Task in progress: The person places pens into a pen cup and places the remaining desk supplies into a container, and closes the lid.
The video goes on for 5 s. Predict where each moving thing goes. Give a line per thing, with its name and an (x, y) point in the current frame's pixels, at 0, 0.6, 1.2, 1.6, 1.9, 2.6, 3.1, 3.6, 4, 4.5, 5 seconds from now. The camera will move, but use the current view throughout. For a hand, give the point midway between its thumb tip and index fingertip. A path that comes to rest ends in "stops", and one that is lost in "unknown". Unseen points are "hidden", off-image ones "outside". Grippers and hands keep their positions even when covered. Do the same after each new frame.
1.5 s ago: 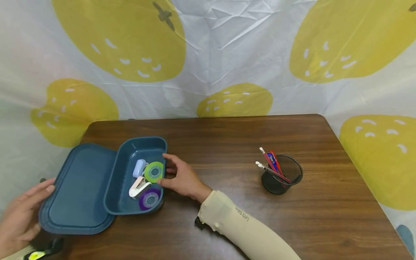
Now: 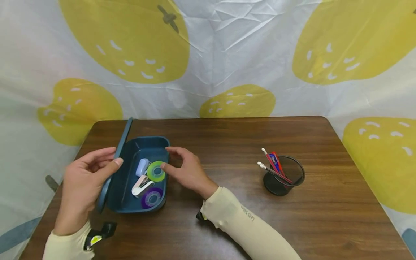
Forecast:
blue container lid: (116, 163) (134, 164) (137, 166) (136, 167) (136, 165) (138, 164) (141, 168) (142, 171) (141, 173) stops
left hand: (126, 153) (148, 154) (153, 157) (152, 158) (139, 156) (124, 160) (126, 161) (126, 163) (126, 164) stops
right hand: (168, 155) (152, 154) (154, 155) (154, 155) (155, 156) (165, 154) (171, 156) (173, 159) (173, 163) stops

